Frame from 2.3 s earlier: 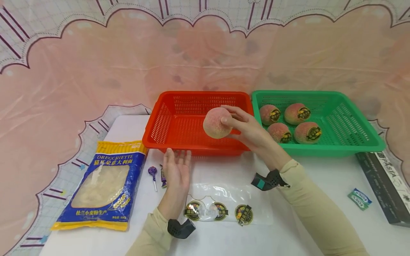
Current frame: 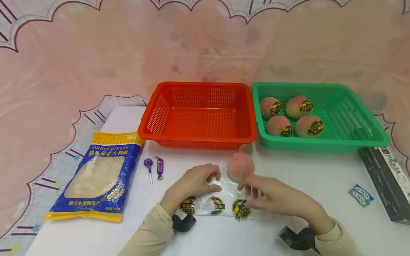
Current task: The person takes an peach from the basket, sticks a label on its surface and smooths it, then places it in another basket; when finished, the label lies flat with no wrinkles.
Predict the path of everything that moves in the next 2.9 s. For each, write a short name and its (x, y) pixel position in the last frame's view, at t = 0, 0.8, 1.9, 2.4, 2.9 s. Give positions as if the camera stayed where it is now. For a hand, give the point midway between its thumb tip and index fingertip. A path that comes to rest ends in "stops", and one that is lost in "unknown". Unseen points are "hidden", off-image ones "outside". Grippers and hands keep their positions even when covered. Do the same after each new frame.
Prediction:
round black and yellow sticker label: (241, 209) (249, 173) (241, 174) (239, 176) (238, 176)
left hand: (215, 185) (228, 162) (237, 164) (242, 169) (243, 170)
right hand: (240, 195) (244, 180) (246, 171) (239, 165) (239, 167)

